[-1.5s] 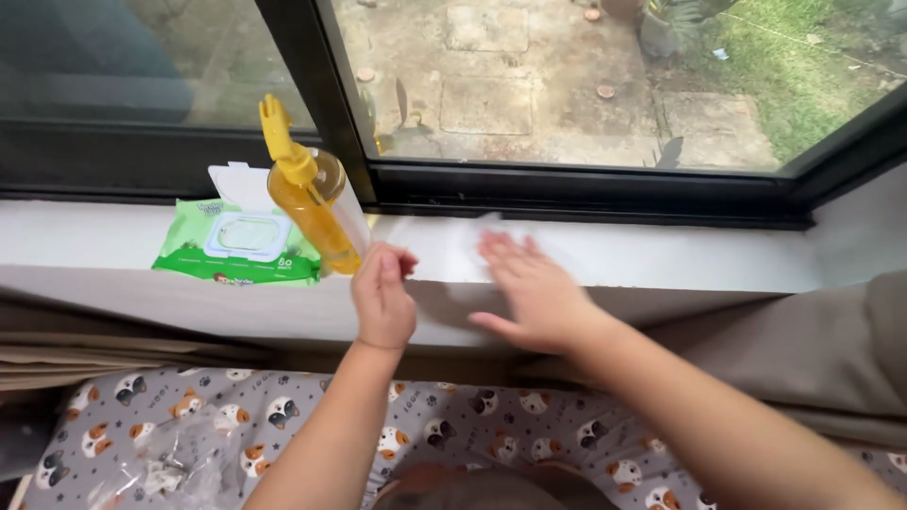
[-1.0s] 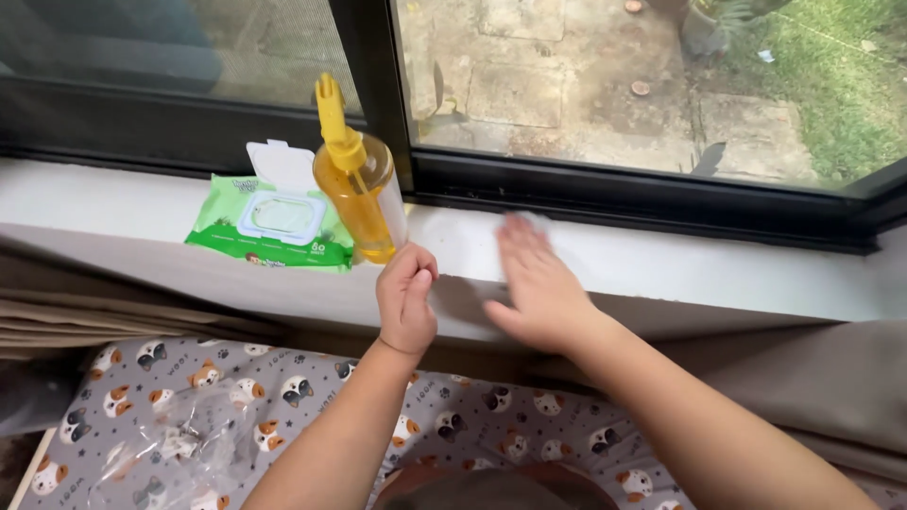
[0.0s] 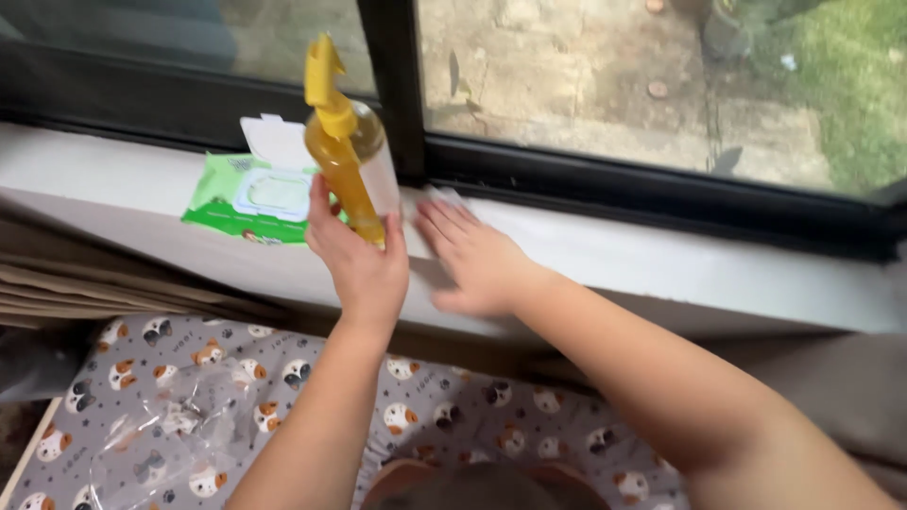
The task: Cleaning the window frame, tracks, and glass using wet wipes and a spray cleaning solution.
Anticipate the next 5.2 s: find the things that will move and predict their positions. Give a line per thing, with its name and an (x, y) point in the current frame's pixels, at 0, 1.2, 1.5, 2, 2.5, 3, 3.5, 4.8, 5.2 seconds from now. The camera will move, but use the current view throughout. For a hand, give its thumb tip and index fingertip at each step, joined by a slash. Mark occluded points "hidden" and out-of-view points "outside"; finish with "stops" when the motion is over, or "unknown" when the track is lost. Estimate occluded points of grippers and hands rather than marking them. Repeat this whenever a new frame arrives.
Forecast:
white wet wipe: (439, 205) (606, 262) (459, 228) (618, 256) (763, 292) (720, 250) outside hidden hidden
black-framed sliding window pane: (631, 92) (631, 92) (631, 92) (631, 92) (631, 92) (631, 92) (631, 92) (631, 92) outside
left hand: (392, 218)/(314, 179) (441, 227)/(455, 213) (427, 229)/(442, 215) (496, 228)/(512, 218) (566, 237)/(584, 227) (718, 232)/(712, 201) outside unknown
right hand: (439, 303)/(418, 218) (599, 299)/(576, 273) (456, 261)/(433, 244) (623, 287)/(588, 266) (780, 315)/(762, 282) (762, 243)/(747, 212) outside unknown

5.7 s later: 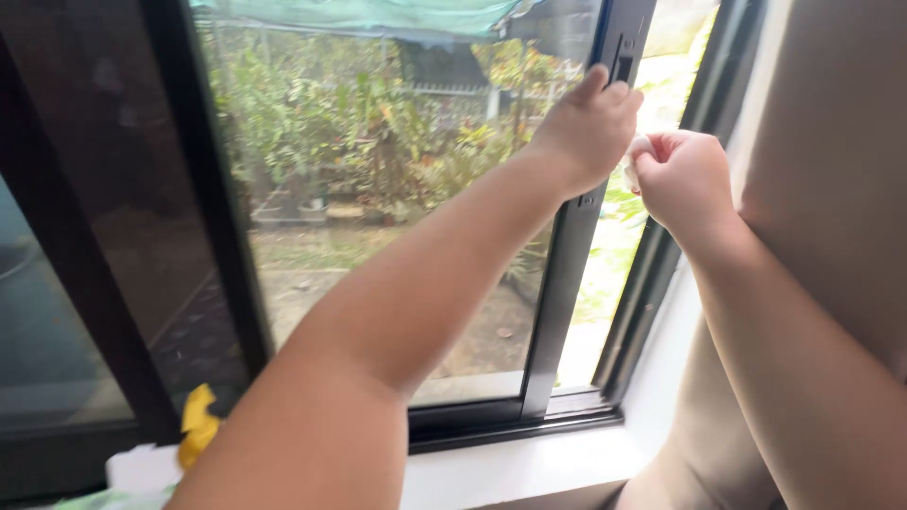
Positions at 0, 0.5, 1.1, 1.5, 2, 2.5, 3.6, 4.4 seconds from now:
white wet wipe: (638, 156) (514, 167) (364, 174) (278, 182) (246, 200) (269, 215) (306, 447) (329, 448)
black-framed sliding window pane: (394, 213) (251, 224) (93, 247) outside outside (177, 357) stops
left hand: (606, 124)/(614, 134) (495, 115)/(500, 124) (338, 130)/(335, 125) (289, 137)/(277, 110) (265, 136)/(266, 94) unknown
right hand: (643, 152)/(632, 180) (505, 159)/(510, 155) (355, 175)/(367, 171) (264, 179)/(256, 177) (228, 169)/(216, 185) (258, 213)/(272, 190) (321, 456)/(314, 461) (347, 442)/(346, 445)

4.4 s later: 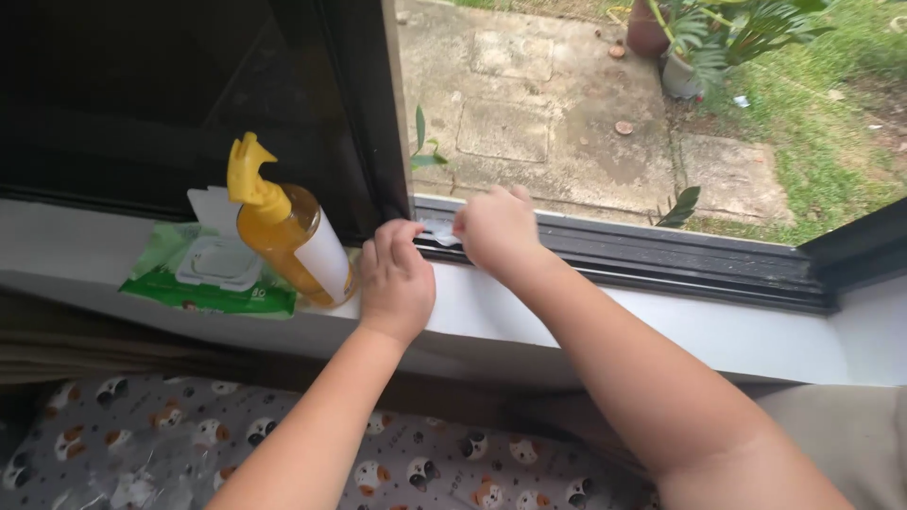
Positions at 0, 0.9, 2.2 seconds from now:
white wet wipe: (441, 232) (651, 262) (779, 273)
left hand: (405, 260)/(418, 228) (448, 262)/(462, 234) (448, 261)/(457, 233)
right hand: (461, 232)/(460, 234) (663, 262)/(659, 261) (826, 289)/(808, 303)

